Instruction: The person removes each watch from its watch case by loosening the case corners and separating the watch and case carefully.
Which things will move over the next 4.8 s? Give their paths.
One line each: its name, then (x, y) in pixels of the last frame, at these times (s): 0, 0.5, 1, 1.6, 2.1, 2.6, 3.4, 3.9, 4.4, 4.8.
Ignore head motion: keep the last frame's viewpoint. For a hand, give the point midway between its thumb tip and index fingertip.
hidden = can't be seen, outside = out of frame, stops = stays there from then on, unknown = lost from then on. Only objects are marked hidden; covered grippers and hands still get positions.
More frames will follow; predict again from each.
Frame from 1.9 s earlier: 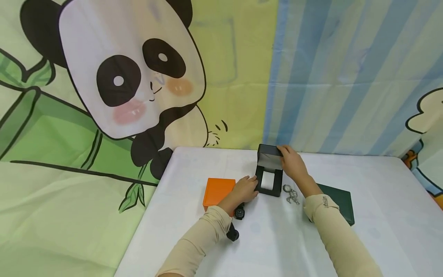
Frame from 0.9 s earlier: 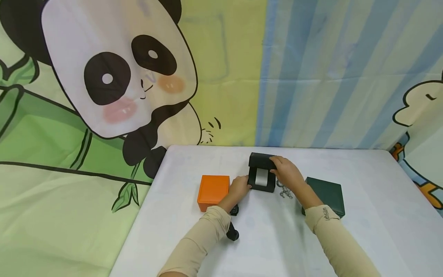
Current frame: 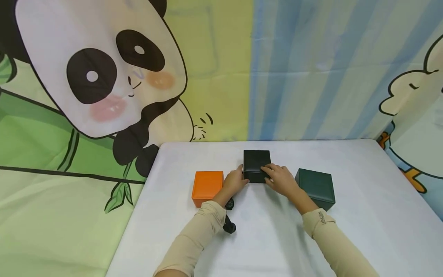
white watch cushion: hidden hidden hidden hidden hidden (314, 195) (314, 195) (314, 195) (314, 191) (307, 185)
black wristwatch: hidden hidden hidden hidden hidden (317, 190) (317, 190) (317, 190) (316, 186) (311, 182)
left hand: (245, 173) (278, 175) (302, 189) (302, 191) (302, 192) (301, 193) (302, 192) (302, 192) (299, 190) (294, 186)
right hand: (263, 174) (301, 175) (318, 193) (320, 193) (320, 188) (321, 176) (335, 165) (312, 190) (311, 190) (305, 185)

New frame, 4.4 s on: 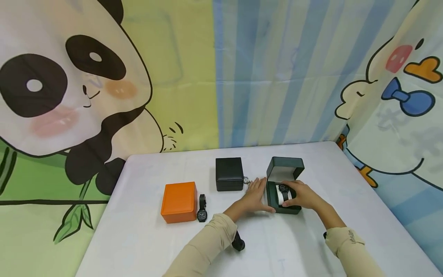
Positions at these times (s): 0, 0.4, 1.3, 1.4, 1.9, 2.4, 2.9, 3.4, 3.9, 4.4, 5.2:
white watch cushion: (284, 194) (277, 189) (241, 185) stops
black wristwatch: (284, 190) (278, 187) (241, 184) (242, 184) (244, 181) (243, 181) (244, 179) (242, 180) (244, 180) (244, 181) (246, 183)
left hand: (269, 194) (265, 191) (240, 185) (240, 185) (239, 181) (236, 178) (238, 178) (237, 181) stops
right hand: (281, 193) (274, 189) (239, 183) (240, 184) (241, 178) (240, 178) (240, 178) (239, 179) (239, 178) (238, 180) (240, 181)

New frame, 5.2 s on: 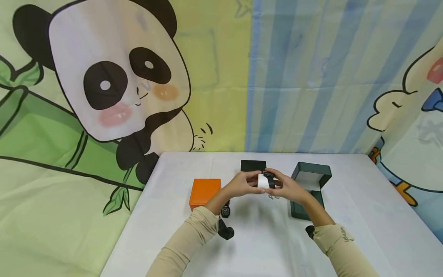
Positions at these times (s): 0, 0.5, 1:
white watch cushion: (264, 181) (265, 180) (254, 175)
black wristwatch: (270, 178) (272, 178) (281, 173)
left hand: (262, 181) (264, 180) (252, 175)
right hand: (264, 180) (264, 180) (274, 175)

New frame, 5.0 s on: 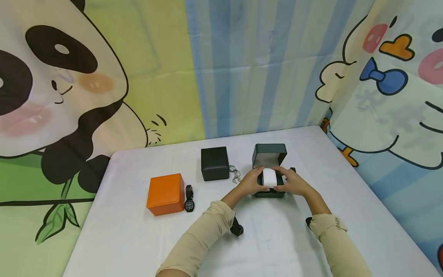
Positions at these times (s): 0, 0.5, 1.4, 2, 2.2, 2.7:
left hand: (267, 177) (265, 178) (257, 182) stops
right hand: (272, 178) (270, 180) (273, 174) (271, 146) (273, 151) (278, 172)

